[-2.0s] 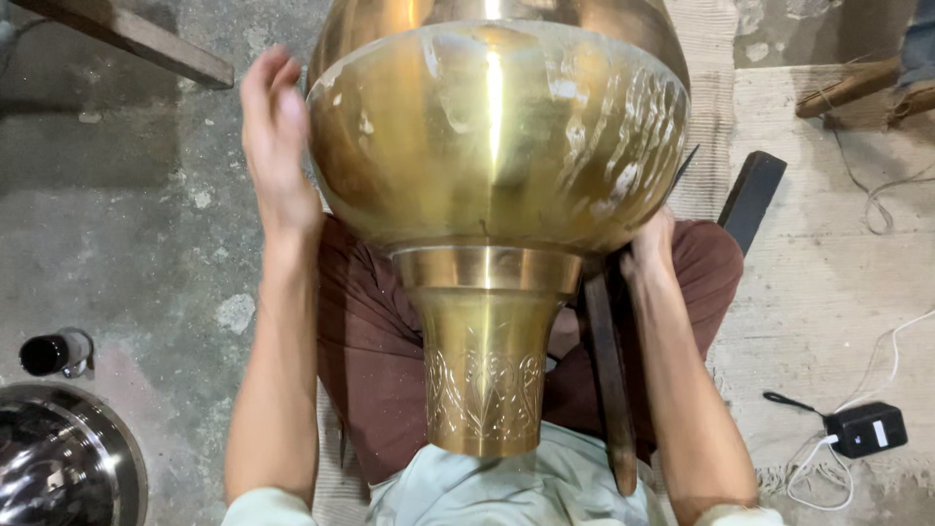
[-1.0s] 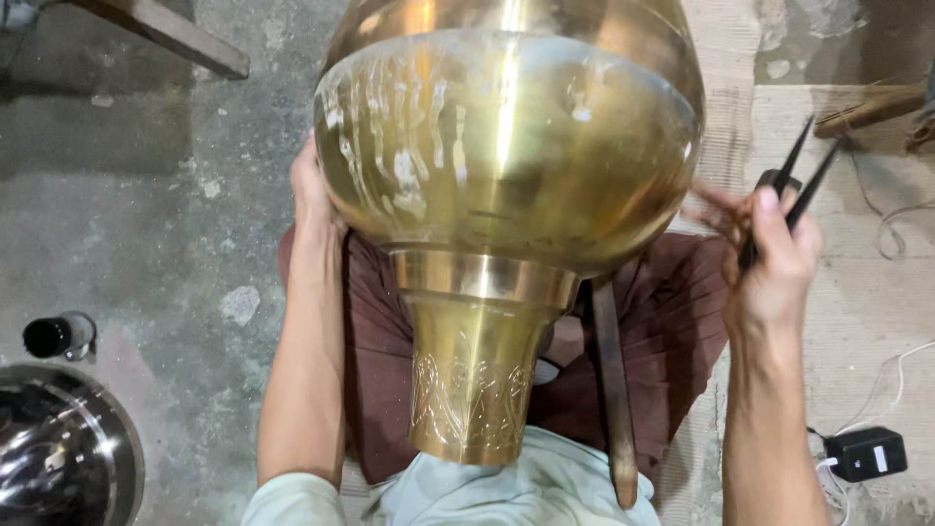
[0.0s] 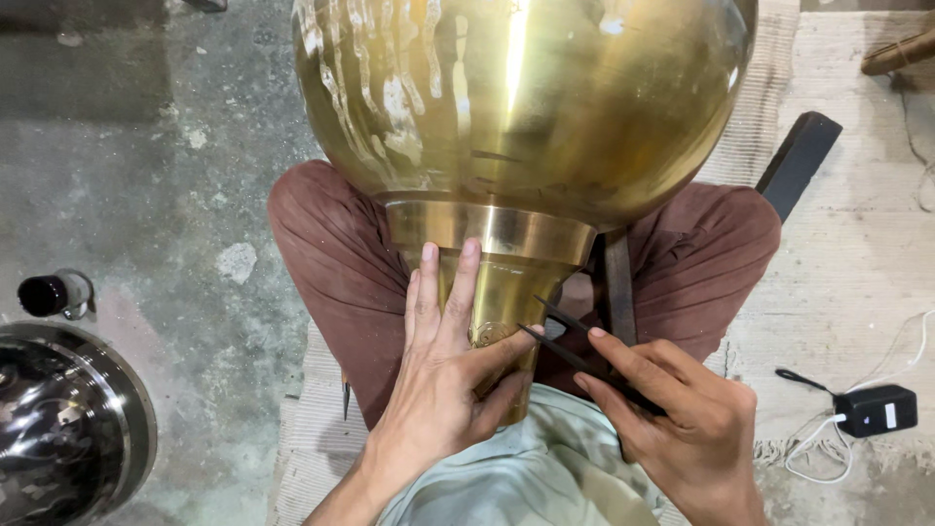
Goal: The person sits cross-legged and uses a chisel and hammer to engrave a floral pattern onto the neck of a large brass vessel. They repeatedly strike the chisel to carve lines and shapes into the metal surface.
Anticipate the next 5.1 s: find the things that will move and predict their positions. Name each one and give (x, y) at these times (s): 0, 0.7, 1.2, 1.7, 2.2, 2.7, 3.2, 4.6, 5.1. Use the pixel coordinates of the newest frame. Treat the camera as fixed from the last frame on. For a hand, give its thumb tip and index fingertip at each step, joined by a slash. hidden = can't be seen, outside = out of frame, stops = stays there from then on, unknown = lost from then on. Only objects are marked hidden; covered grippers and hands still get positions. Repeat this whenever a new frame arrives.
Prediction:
large brass vessel: (514, 131) (514, 129) (515, 130) (517, 130) (512, 125) (522, 109) (524, 106) (502, 105) (505, 97)
black metal divider compass: (599, 361) (593, 352) (595, 353) (595, 353) (588, 332) (545, 305) (573, 287) (568, 325) (565, 315)
left hand: (525, 384)/(533, 337) (524, 384)/(538, 335) (527, 381)/(538, 335) (529, 381)/(540, 338) (489, 359)/(492, 336) (473, 342)/(481, 311) (484, 345)/(491, 306) (502, 342)/(526, 299) (504, 335)/(529, 288)
right hand: (586, 380)/(599, 326) (587, 378)/(592, 322) (589, 377)/(592, 320) (591, 376)/(593, 321) (593, 364)/(577, 312) (586, 309)/(531, 299) (613, 298)/(543, 274) (560, 344)/(573, 333) (560, 330)/(581, 350)

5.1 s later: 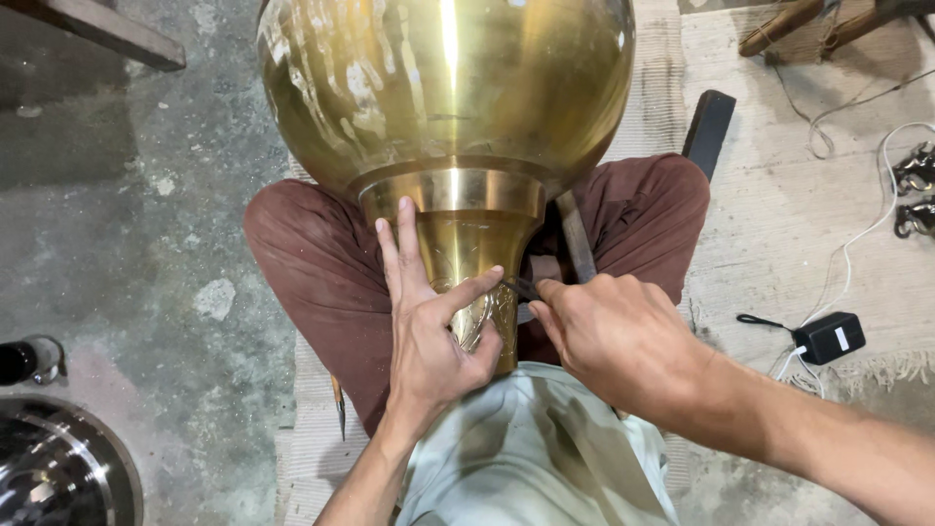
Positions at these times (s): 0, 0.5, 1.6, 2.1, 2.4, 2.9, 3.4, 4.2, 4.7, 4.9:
large brass vessel: (449, 110) (457, 116) (452, 155) (457, 148) (457, 130) (454, 138) (456, 136) (453, 131) (457, 121) (458, 120)
black metal divider compass: (536, 292) (589, 263) (640, 106) (683, 120) (622, 313) (569, 323) (569, 324) (539, 305) (503, 293) (505, 292)
left hand: (484, 323)/(499, 273) (422, 306)/(342, 242) outside (253, 75)/(287, 74) (378, 261)/(351, 240) (490, 369)/(507, 320) (494, 367)/(510, 315) (449, 355)/(452, 337) (453, 348)/(450, 326) (457, 344)/(454, 321)
right hand: (534, 305)/(557, 324) (587, 278)/(585, 241) (621, 62)/(592, 81) (659, 131)/(653, 140) (604, 333)/(606, 278) (565, 353)/(567, 297) (568, 355)/(565, 299) (569, 336)/(543, 300) (550, 303)/(507, 279) (554, 314)/(525, 270)

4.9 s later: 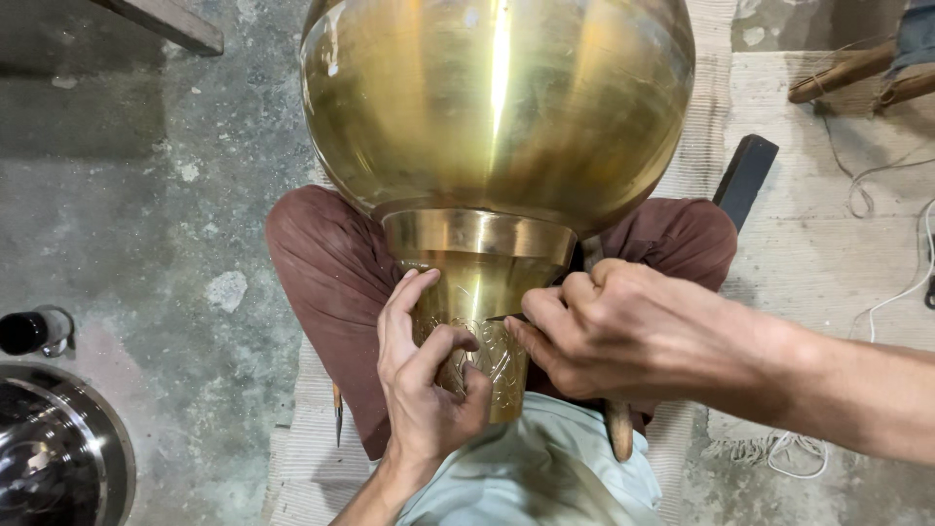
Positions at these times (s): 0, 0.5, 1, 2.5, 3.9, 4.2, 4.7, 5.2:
large brass vessel: (492, 140) (488, 143) (477, 142) (492, 134) (498, 152) (501, 146) (485, 156) (476, 159)
black metal divider compass: (519, 320) (573, 320) (574, 339) (704, 209) (742, 158) (623, 336) (584, 352) (573, 361)
left hand: (464, 366)/(464, 344) (496, 378)/(516, 322) (488, 374)/(513, 323) (390, 256)/(339, 188) (301, 76)/(306, 59) (429, 292)/(419, 272) (519, 406)/(526, 350) (501, 404)/(510, 350)
right hand: (566, 348)/(542, 300) (601, 369)/(555, 298) (554, 373)/(551, 315) (666, 192)/(657, 209) (712, 169)/(698, 177) (628, 339)/(632, 296) (579, 382)/(590, 332) (563, 387)/(575, 333)

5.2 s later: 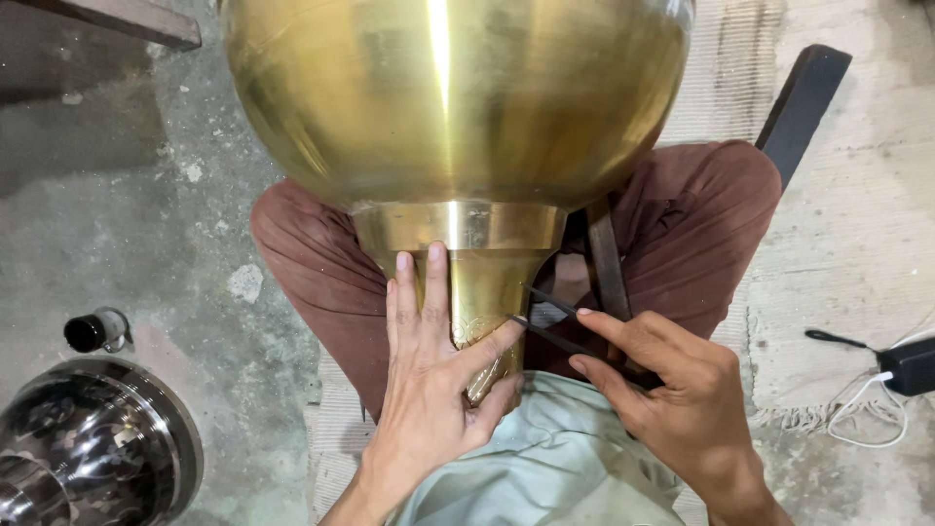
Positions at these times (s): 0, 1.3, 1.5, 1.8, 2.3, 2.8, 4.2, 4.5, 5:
large brass vessel: (459, 126) (453, 121) (457, 116) (462, 113) (463, 114) (450, 115) (465, 104) (477, 101) (482, 101)
black metal divider compass: (584, 338) (534, 319) (506, 312) (496, 308) (558, 285) (573, 308) (575, 300) (555, 292) (541, 287)
left hand: (512, 382)/(517, 329) (448, 365)/(446, 334) (451, 356)/(443, 319) (464, 354)/(452, 309) (477, 357)/(470, 299) (495, 364)/(505, 301) (492, 349)/(483, 293) (483, 315)/(435, 256) (512, 324)/(502, 292)
right hand: (576, 365)/(585, 308) (554, 342)/(527, 312) (545, 320)/(539, 300) (534, 313)/(549, 288) (594, 302)/(528, 276) (554, 342)/(556, 285) (585, 335)/(557, 279) (599, 312)/(556, 268) (595, 293)/(569, 250)

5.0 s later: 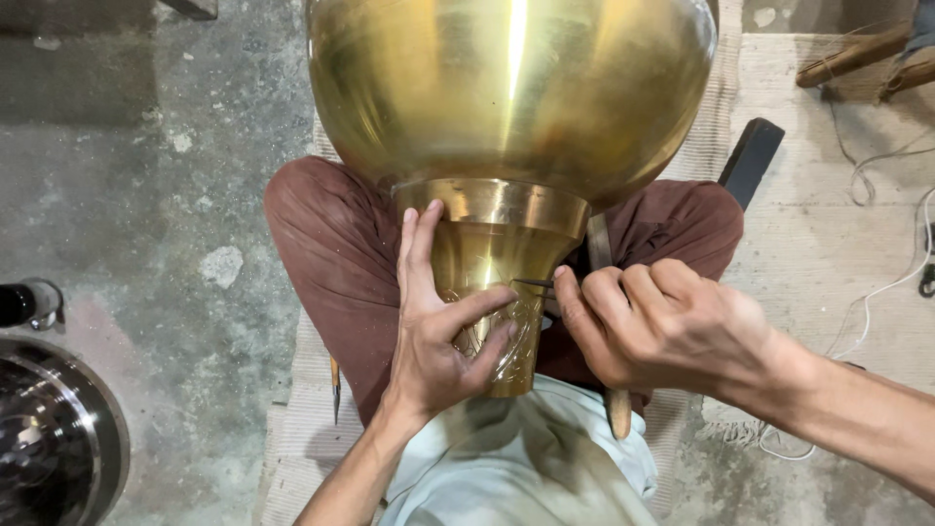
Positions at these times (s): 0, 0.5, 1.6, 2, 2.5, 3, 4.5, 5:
large brass vessel: (507, 117) (463, 122) (456, 130) (489, 138) (458, 154) (455, 160) (476, 147) (500, 140)
black metal divider compass: (546, 289) (551, 341) (541, 337) (569, 324) (558, 352) (552, 351) (562, 328) (562, 309)
left hand: (508, 327)/(505, 293) (454, 349)/(448, 310) (472, 368)/(482, 317) (488, 360)/(487, 324) (483, 398)/(501, 336) (478, 400)/(500, 339) (495, 380)/(502, 330) (530, 387)/(532, 315)
right hand: (595, 298)/(576, 257) (560, 349)/(539, 308) (556, 361)/(536, 310) (593, 338)/(592, 297) (549, 373)/(565, 326) (548, 383)/(559, 331) (585, 349)/(550, 310) (616, 324)/(575, 289)

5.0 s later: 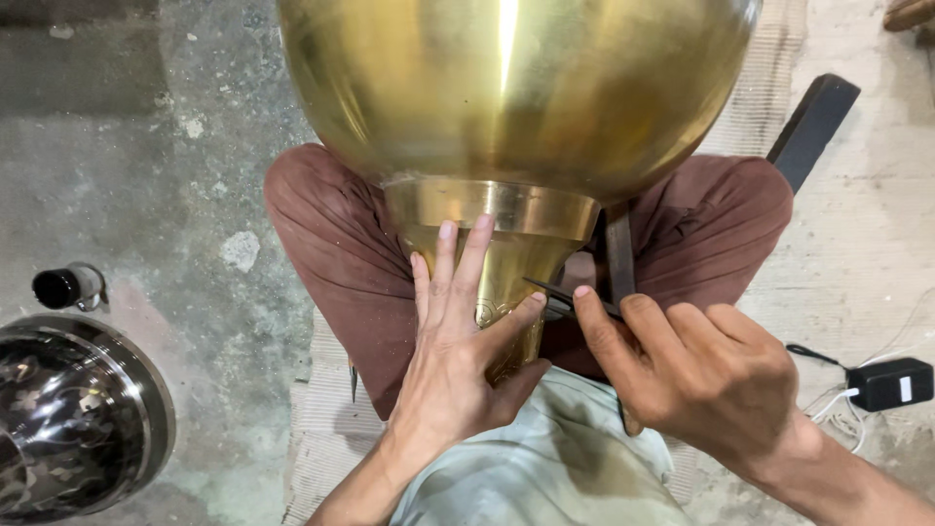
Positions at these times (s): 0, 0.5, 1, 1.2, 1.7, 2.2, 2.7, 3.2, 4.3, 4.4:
large brass vessel: (510, 114) (514, 116) (516, 116) (520, 115) (524, 112) (525, 111) (524, 111) (525, 111) (478, 116) (478, 114)
black metal divider compass: (573, 302) (574, 298) (569, 294) (568, 293) (582, 294) (585, 289) (583, 288) (581, 285) (581, 305) (584, 310)
left hand: (540, 378)/(542, 306) (550, 379)/(549, 307) (551, 377)/(551, 306) (549, 371)/(553, 305) (548, 359)/(559, 300) (553, 354)/(561, 298) (554, 355)/(562, 299) (553, 351)/(564, 293) (511, 359)/(524, 300) (509, 358)/(522, 300)
right hand: (632, 320)/(587, 281) (629, 317)/(590, 282) (626, 311)/(587, 273) (625, 311)/(578, 270) (601, 329)/(566, 272) (630, 307)/(565, 270) (618, 309)/(564, 270) (609, 309)/(567, 268) (560, 339)/(567, 275) (568, 335)/(560, 278)

